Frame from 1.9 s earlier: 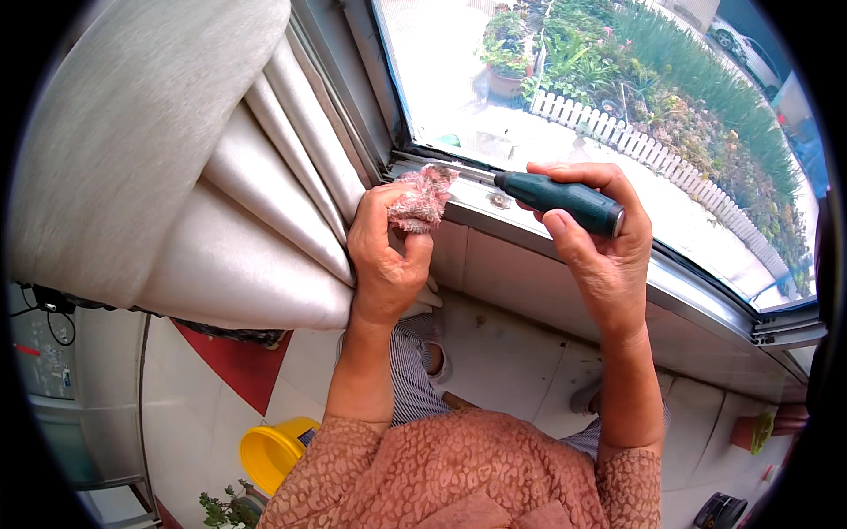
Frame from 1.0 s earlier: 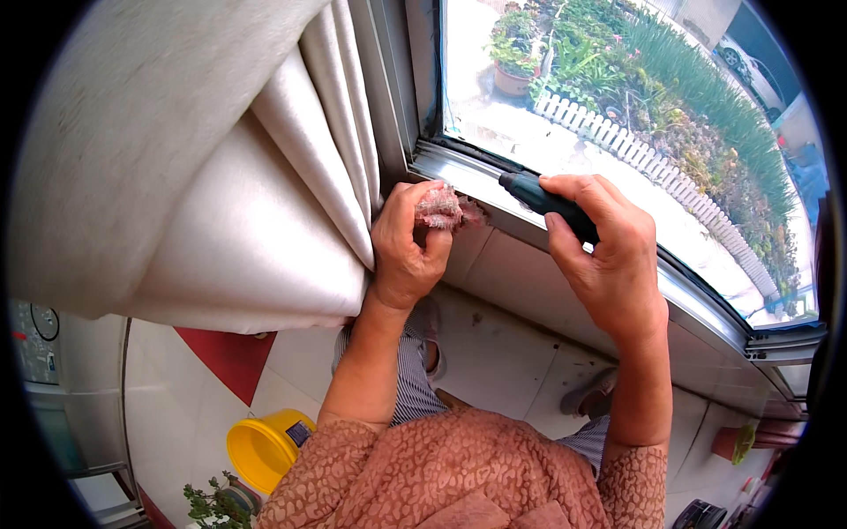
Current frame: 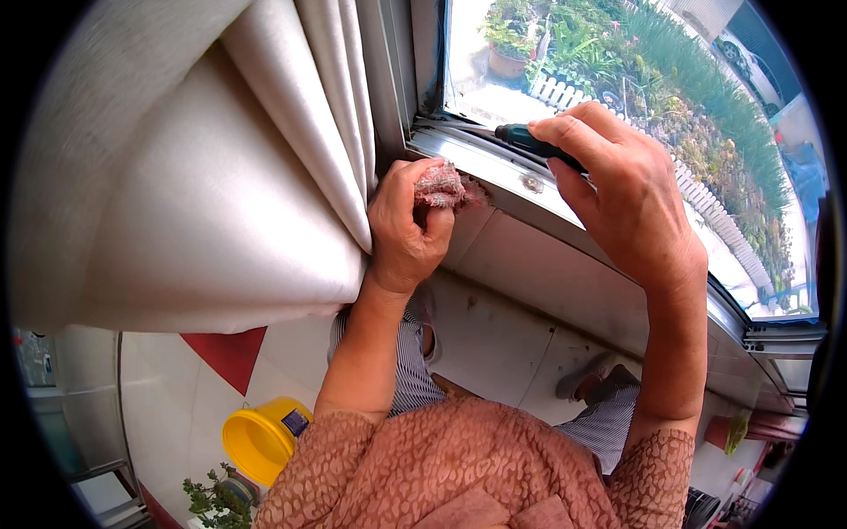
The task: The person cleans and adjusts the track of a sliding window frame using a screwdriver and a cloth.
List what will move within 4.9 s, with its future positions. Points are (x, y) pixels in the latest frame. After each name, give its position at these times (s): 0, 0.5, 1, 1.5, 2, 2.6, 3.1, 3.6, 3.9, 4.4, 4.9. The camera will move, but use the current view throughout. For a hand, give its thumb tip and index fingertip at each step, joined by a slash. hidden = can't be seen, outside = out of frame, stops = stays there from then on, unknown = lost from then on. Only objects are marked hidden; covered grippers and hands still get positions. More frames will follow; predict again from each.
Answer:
green-handled screwdriver: (521, 138) (523, 145) (516, 143) (527, 151) (534, 160) (535, 167) (526, 166) (525, 157) (524, 157) (556, 175) (607, 221)
cream tied-back curtain: (199, 145) (205, 150) (202, 143) (203, 145) (208, 140) (214, 133) (218, 133) (219, 126) (214, 128) (213, 138) (254, 198)
right hand: (564, 157)/(548, 130) (570, 171)/(552, 140) (561, 164)/(545, 138) (569, 177)/(556, 151) (571, 193)/(562, 161) (572, 195)/(559, 166) (564, 195)/(550, 168) (568, 183)/(546, 152) (568, 184)/(546, 153) (591, 206)/(576, 172) (628, 254)/(628, 218)

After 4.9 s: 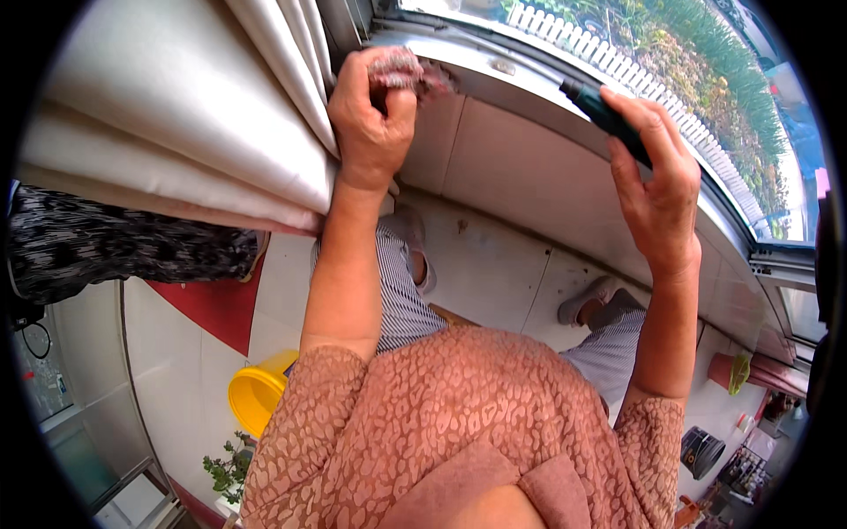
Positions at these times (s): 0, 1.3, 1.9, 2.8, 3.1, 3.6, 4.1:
green-handled screwdriver: (585, 101) (659, 291) (661, 301) (657, 160) (651, 108) (655, 111) (567, 102)
pink cleaning cloth: (402, 73) (578, 254) (564, 242) (256, 49) (275, 58) (273, 63) (265, 72)
cream tied-back curtain: (172, 86) outside outside hidden (57, 136) (50, 138) hidden
left hand: (394, 86)/(395, 61) (570, 254)/(622, 228) (559, 256)/(585, 226) (267, 40)/(211, 21) (284, 42)/(243, 22) (280, 50)/(244, 25) (275, 45)/(238, 28)
right hand: (615, 138)/(607, 93) (667, 320)/(680, 297) (668, 332)/(681, 309) (686, 210)/(689, 164) (682, 155)/(681, 112) (687, 161)/(687, 118) (619, 142)/(608, 96)

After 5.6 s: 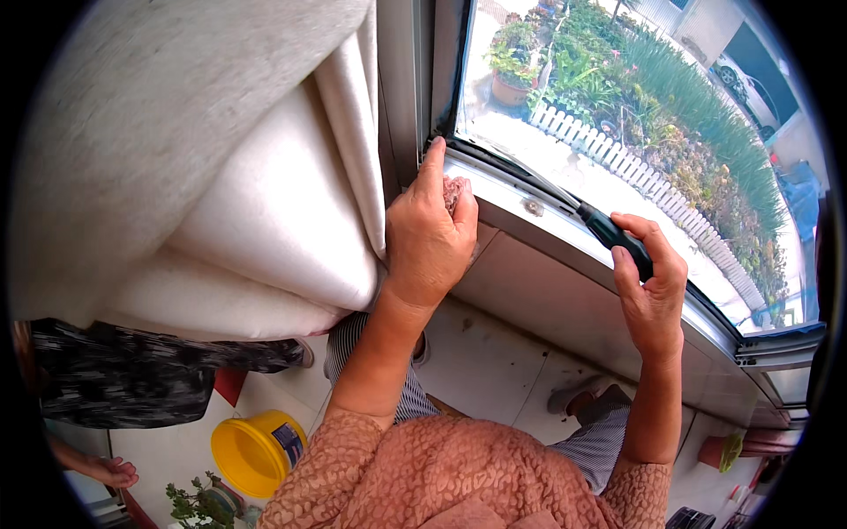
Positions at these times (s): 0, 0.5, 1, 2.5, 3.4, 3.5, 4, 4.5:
green-handled screwdriver: (592, 218) (563, 183) (531, 182) (508, 162) (511, 159) (509, 159) (508, 159) (494, 161)
pink cleaning cloth: (453, 193) (448, 166) (459, 156) (430, 229) stops
cream tied-back curtain: (232, 159) (259, 125) (280, 99) (328, 74) stops
left hand: (460, 182)/(443, 142) (457, 168)/(444, 138) (460, 158)/(446, 133) (455, 155)/(453, 133) (457, 159)/(456, 121) stops
right hand: (619, 251)/(618, 220) (595, 216)/(590, 182) (553, 215)/(553, 184) (543, 205)/(537, 183) (542, 200)/(533, 173) (540, 200)/(532, 175) (542, 200)/(531, 168) (525, 207)/(520, 172)

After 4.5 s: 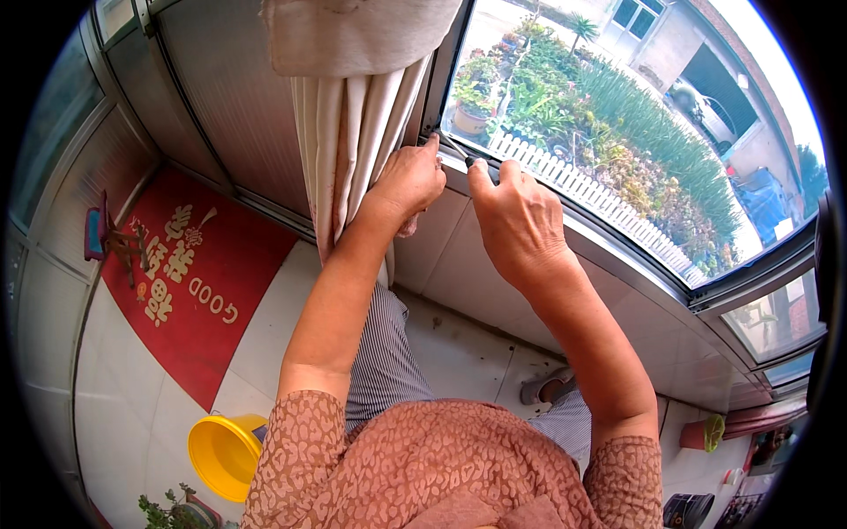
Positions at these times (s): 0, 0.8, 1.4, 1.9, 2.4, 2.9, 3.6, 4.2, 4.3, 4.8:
green-handled screwdriver: (470, 163) (486, 178) (490, 178) (481, 175) (475, 165) (465, 155) (478, 156) (478, 162) (490, 180) (499, 188)
pink cleaning cloth: (408, 226) (406, 225) (407, 226) (407, 224) (407, 224) (411, 225) (407, 224) (396, 222) (390, 228) (356, 151)
cream tied-back curtain: (357, 83) (357, 83) (357, 83) (357, 83) (357, 83) (357, 83) (357, 83) (357, 83) (324, 88) (243, 106)
left hand: (434, 167)/(432, 137) (430, 166)/(432, 138) (430, 169)/(432, 135) (431, 168)/(432, 137) (432, 167)/(432, 137) (442, 171)/(430, 138) (429, 165)/(428, 130) (418, 168)/(424, 141) (412, 171)/(418, 147) (340, 107)/(321, 91)
right hand: (495, 199)/(490, 170) (514, 206)/(510, 193) (516, 212)/(510, 182) (505, 211)/(498, 185) (502, 201)/(496, 169) (468, 186)/(470, 169) (497, 189)/(490, 162) (503, 198)/(498, 180) (512, 209)/(510, 193) (520, 207)/(517, 189)

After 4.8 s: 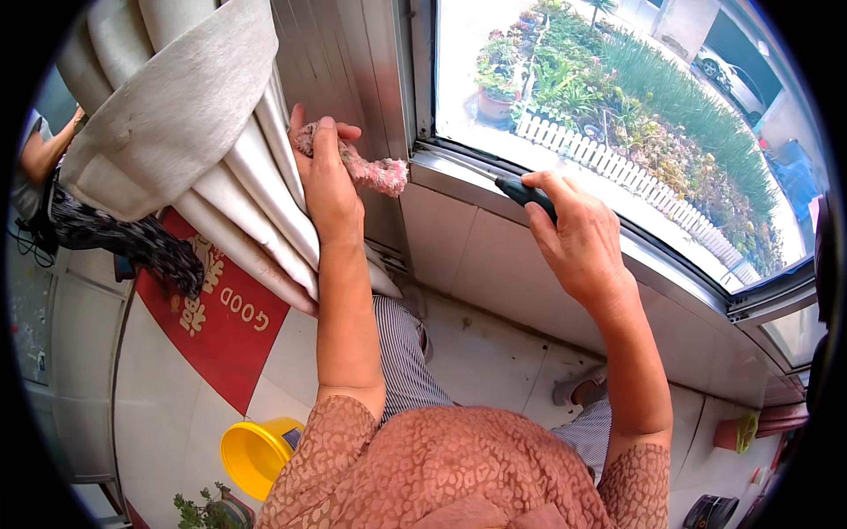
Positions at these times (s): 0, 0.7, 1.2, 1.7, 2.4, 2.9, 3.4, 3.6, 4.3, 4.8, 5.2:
green-handled screwdriver: (513, 189) (508, 173) (500, 167) (501, 158) (497, 145) (488, 138) (491, 133) (486, 125) (492, 143) (500, 153) (503, 159)
pink cleaning cloth: (355, 161) (374, 171) (376, 170) (376, 169) (377, 169) (393, 164) (418, 191) (397, 186) (384, 168) stops
cream tied-back curtain: (212, 145) (235, 120) (236, 123) (237, 125) (237, 124) (252, 129) (293, 113) (270, 107) (238, 124) stops
left hand: (329, 118)/(311, 103) (380, 126)/(358, 104) (379, 125)/(363, 107) (378, 125)/(363, 108) (379, 124)/(364, 106) (404, 129)/(389, 117) (406, 137)/(389, 123) (387, 132)/(377, 120) (386, 126)/(377, 116) stops
right hand: (539, 210)/(535, 189) (533, 196)/(527, 173) (528, 189)/(520, 166) (529, 170)/(520, 154) (531, 155)/(518, 136) (505, 134)/(517, 103) (484, 129)/(487, 118) (471, 125)/(476, 118) (473, 140)/(483, 133) (477, 150)/(491, 144) (484, 158)/(499, 149)

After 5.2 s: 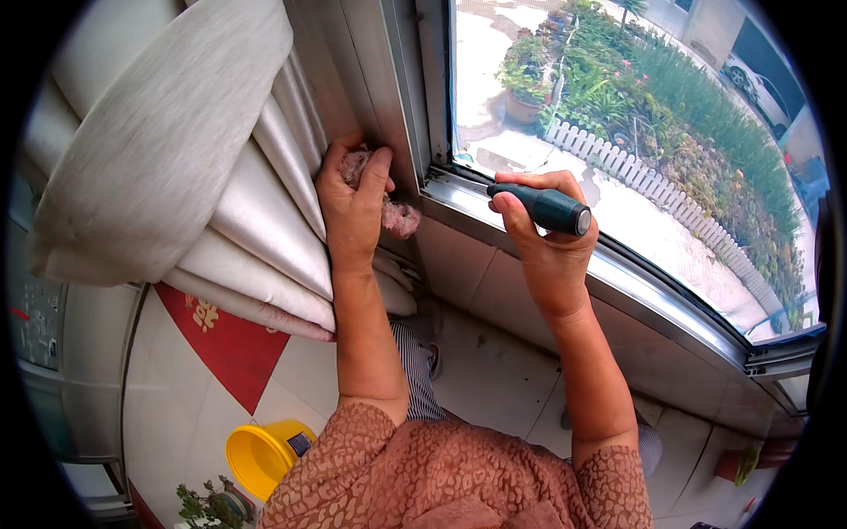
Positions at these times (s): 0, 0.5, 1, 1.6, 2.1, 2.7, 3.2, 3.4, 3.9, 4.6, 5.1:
green-handled screwdriver: (521, 198) (510, 207) (508, 220) (522, 228) (496, 260) (464, 282) (466, 283) (465, 282) (467, 282) (531, 220) (518, 207)
cream tied-back curtain: (199, 172) (192, 173) (192, 173) (175, 176) (177, 177) (176, 180) (175, 178) (175, 178) (176, 174) (176, 183) (185, 186)
right hand: (498, 196)/(517, 186) (489, 211)/(503, 185) (492, 232)/(503, 199) (506, 246)/(517, 204) (491, 276)/(487, 243) (471, 298)/(464, 277) (468, 294)/(462, 274) (467, 301)/(463, 284) (465, 297)/(462, 279) (517, 233)/(529, 200) (494, 209)/(514, 191)

